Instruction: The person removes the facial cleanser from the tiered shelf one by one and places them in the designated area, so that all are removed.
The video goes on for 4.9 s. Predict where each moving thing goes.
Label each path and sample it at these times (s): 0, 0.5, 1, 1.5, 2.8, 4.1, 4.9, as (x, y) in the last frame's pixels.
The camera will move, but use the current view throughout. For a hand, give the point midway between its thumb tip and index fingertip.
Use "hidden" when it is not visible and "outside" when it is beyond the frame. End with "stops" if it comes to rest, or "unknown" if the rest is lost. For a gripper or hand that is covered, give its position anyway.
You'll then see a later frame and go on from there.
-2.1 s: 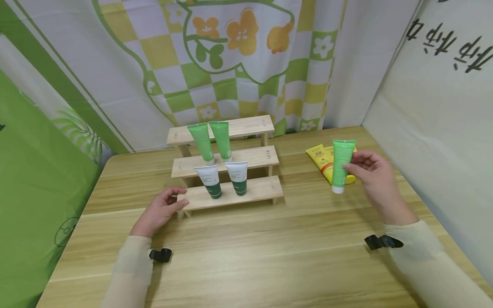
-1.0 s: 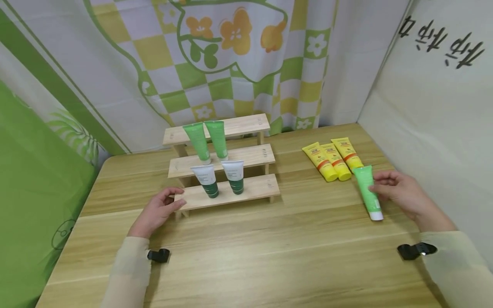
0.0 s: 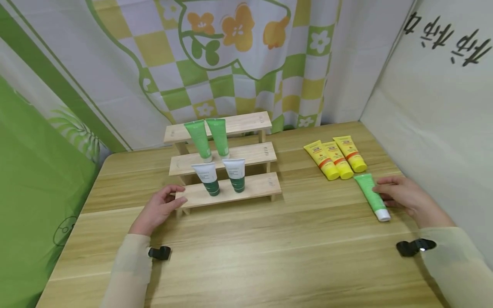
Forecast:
light green tube with white cap: (220, 138) (220, 138) (220, 138) (220, 138) (220, 138) (222, 137) (246, 142)
right hand: (373, 186) (378, 178) (367, 170) (343, 163) (245, 135) (229, 127) (254, 130)

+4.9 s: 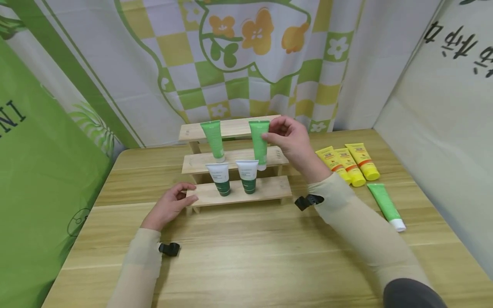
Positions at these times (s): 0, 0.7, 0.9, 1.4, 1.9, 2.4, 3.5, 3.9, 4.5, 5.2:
light green tube with white cap: (260, 144) (303, 156) (314, 161) (336, 175) (357, 189) (365, 200) (372, 205) (374, 207) (368, 207) (368, 207)
right hand: (269, 133) (314, 146) (324, 151) (345, 164) (362, 176) (368, 183) (369, 185) (373, 184) (351, 172) (299, 154)

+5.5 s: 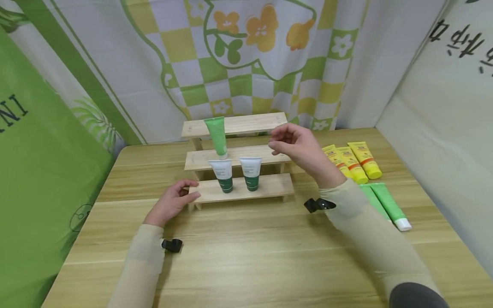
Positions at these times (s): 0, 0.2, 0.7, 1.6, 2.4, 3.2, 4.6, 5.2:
light green tube with white cap: (217, 137) (217, 137) (217, 137) (217, 137) (241, 136) (307, 152) (361, 204) (362, 207)
right hand: (273, 141) (257, 130) (234, 124) (225, 124) (250, 123) (320, 137) (361, 182) (366, 181)

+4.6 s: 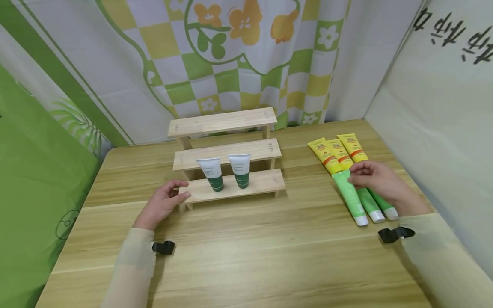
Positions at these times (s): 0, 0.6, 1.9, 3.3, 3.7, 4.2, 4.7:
white and dark green tube: (240, 171) (240, 171) (240, 171) (240, 170) (240, 170) (254, 168) (294, 154)
right hand: (351, 175) (355, 173) (302, 167) (252, 160) (251, 159) (265, 156) (307, 142)

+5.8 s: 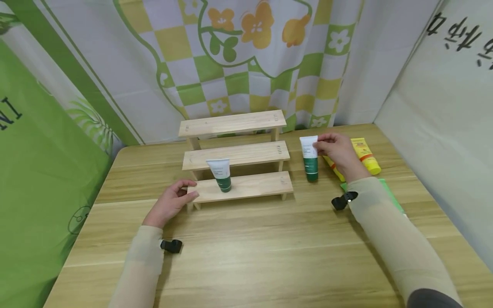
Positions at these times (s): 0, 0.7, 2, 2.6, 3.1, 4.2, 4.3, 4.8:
white and dark green tube: (221, 175) (221, 175) (221, 175) (221, 175) (222, 174) (231, 176) (237, 177) (278, 175)
right hand: (317, 142) (319, 141) (287, 151) (246, 166) (232, 165) (241, 163) (248, 163) (289, 162)

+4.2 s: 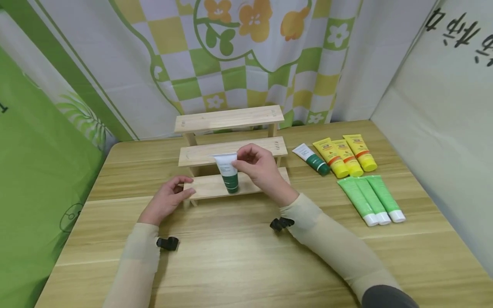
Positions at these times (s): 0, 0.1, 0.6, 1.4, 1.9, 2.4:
white and dark green tube: (228, 173) (234, 174) (275, 172) (321, 178) (317, 181) (300, 165)
right hand: (238, 160) (245, 160) (287, 158) (332, 162) (324, 163) (307, 147)

